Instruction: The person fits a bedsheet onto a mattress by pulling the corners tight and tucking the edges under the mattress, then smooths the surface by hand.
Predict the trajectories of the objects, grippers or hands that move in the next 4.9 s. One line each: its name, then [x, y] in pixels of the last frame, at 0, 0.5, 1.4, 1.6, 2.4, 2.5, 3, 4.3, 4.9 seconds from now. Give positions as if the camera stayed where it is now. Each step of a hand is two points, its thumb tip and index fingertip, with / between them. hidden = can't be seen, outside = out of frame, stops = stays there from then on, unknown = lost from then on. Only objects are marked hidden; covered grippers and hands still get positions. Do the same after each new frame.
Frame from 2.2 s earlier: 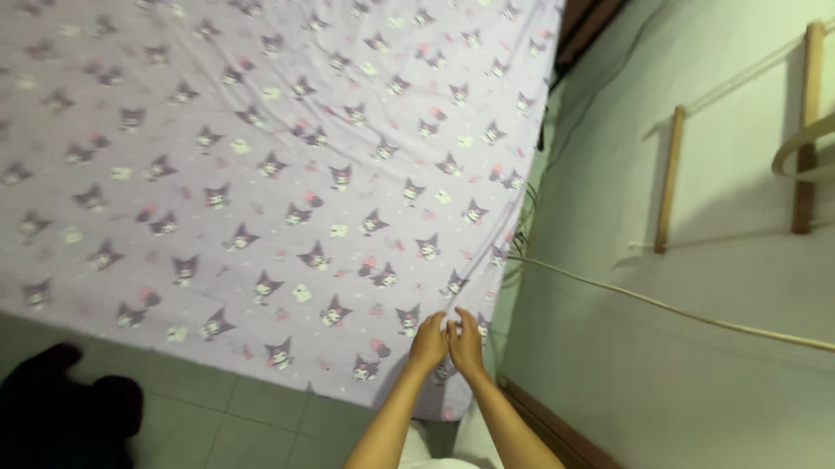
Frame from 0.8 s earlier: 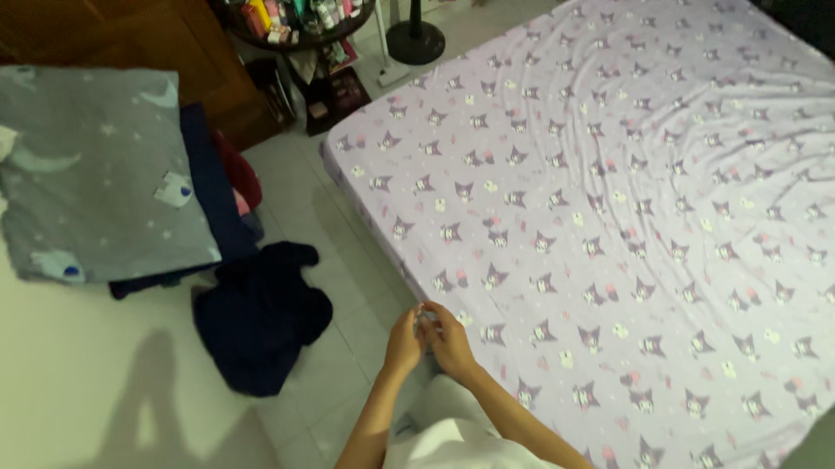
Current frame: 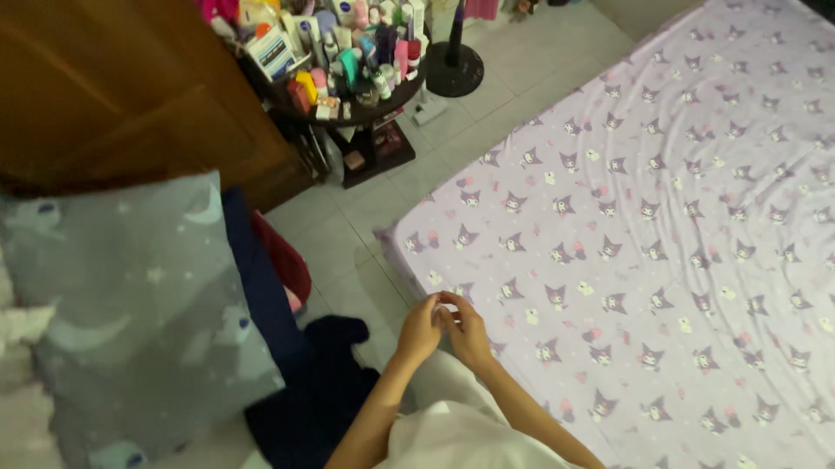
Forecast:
lilac cartoon-print bedsheet: [678, 241] [678, 241] [678, 241] [678, 241] [678, 241] [678, 241] [678, 241] [712, 134] [707, 148]
left hand: [440, 311]/[441, 294] [401, 190]/[404, 173] [436, 86]/[445, 76] [479, 59]/[489, 53] outside outside outside [753, 10]/[779, 6] [753, 13]/[778, 13]
right hand: [443, 312]/[443, 296] [405, 181]/[407, 171] [446, 83]/[453, 82] [489, 62]/[494, 63] outside outside outside [783, 4]/[801, 15] [771, 13]/[783, 24]

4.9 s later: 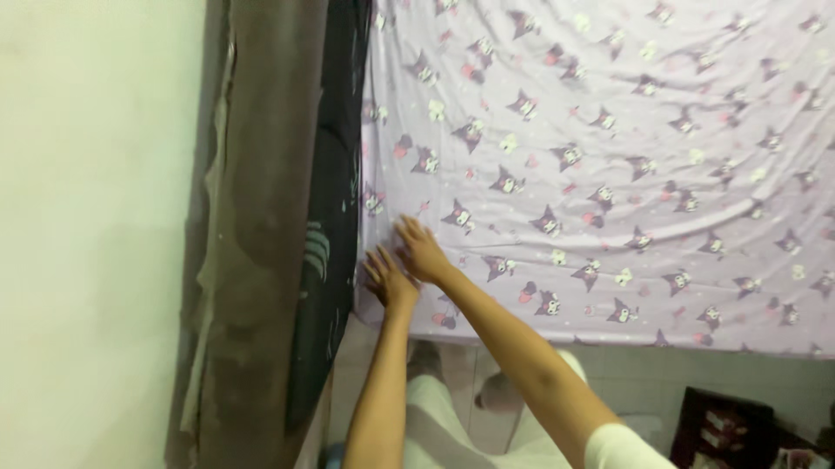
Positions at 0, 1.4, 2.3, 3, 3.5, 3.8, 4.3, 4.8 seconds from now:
lilac cartoon-print bedsheet: [600, 176] [577, 138] stops
left hand: [414, 273]/[380, 245] [480, 43]/[458, 10] outside [454, 104]/[440, 75] [463, 119]/[451, 99] [462, 123]/[451, 107] [460, 129]/[447, 113] [477, 6]/outside
right hand: [400, 254]/[399, 226] outside [493, 38]/[499, 8] [482, 114]/[491, 90] [488, 52]/[491, 27] [490, 62]/[494, 39] [485, 76]/[490, 53] [489, 81]/[492, 59]

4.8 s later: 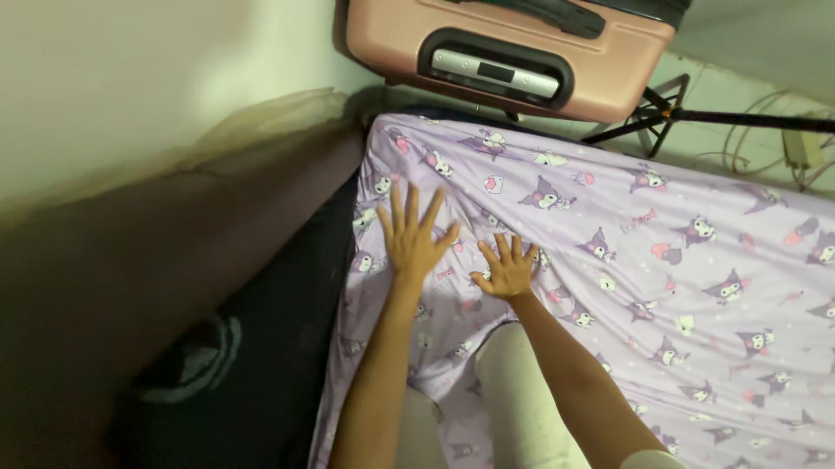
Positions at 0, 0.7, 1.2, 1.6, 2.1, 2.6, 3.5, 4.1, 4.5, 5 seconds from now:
lilac cartoon-print bedsheet: [587, 300] [587, 300] [615, 316] [649, 344] [575, 343] [570, 347] [537, 313] [521, 285] [515, 281] [601, 287]
left hand: [456, 228]/[439, 194] [454, 204]/[442, 175] [427, 172]/[414, 143] [440, 149]/[440, 143] [408, 187]/[435, 192] [398, 214]/[399, 203] [389, 180]/[373, 164] [378, 132]/[378, 134] [374, 132]/[382, 140] [428, 143]/[405, 125]
right hand: [470, 272]/[480, 242] [476, 149]/[479, 118] [490, 141]/[491, 135] [519, 147]/[522, 140] [512, 161]/[517, 156] [490, 183]/[481, 181] [428, 144]/[438, 144] [443, 101]/[437, 103] [435, 109]/[433, 110] [435, 120]/[436, 122]

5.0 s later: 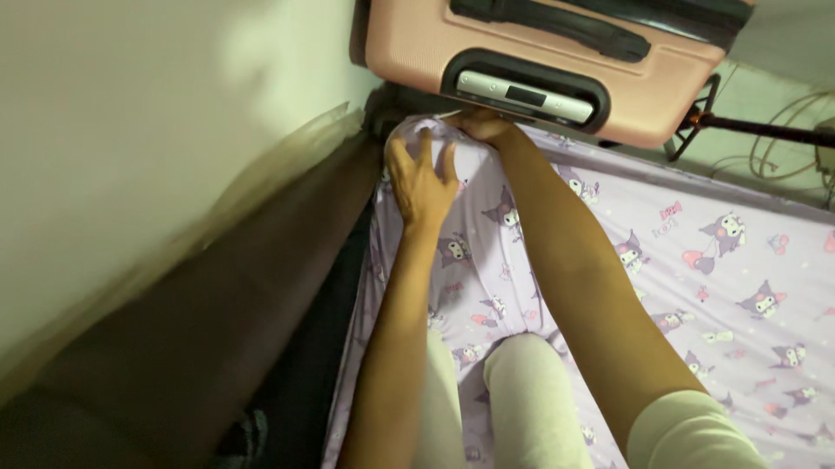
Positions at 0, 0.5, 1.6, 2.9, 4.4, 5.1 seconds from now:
lilac cartoon-print bedsheet: [626, 300] [626, 307] [643, 319] [593, 278] [590, 308] [510, 363]
left hand: [450, 149]/[426, 130] [443, 125]/[431, 128] [445, 124]/[439, 130] [412, 274]/[378, 261] [397, 273]/[369, 267] [416, 350]/[393, 335]
right hand: [452, 118]/[453, 119] [450, 125]/[454, 128] [479, 142]/[484, 152] [368, 275]/[362, 241] [470, 282]/[482, 247] [469, 285]/[483, 249]

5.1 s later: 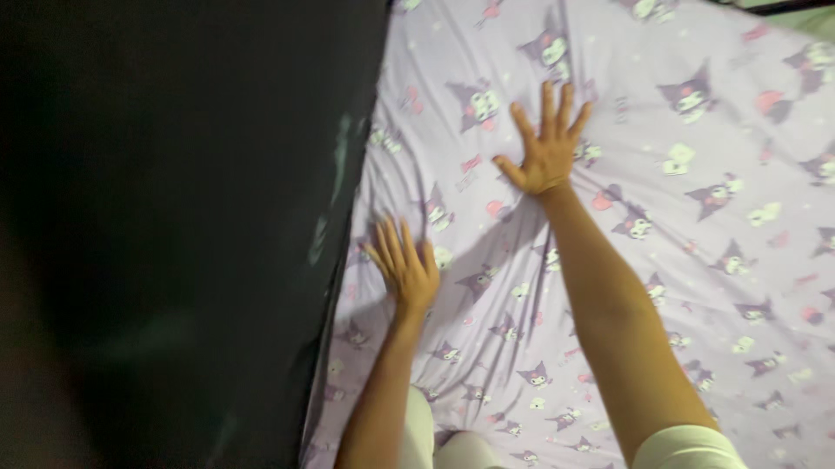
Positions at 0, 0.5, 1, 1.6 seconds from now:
lilac cartoon-print bedsheet: [561, 248] [561, 248] [561, 248] [491, 407]
left hand: [427, 243]/[398, 222] [426, 250]/[399, 226] [427, 256]/[402, 236] [354, 346]/[332, 333]

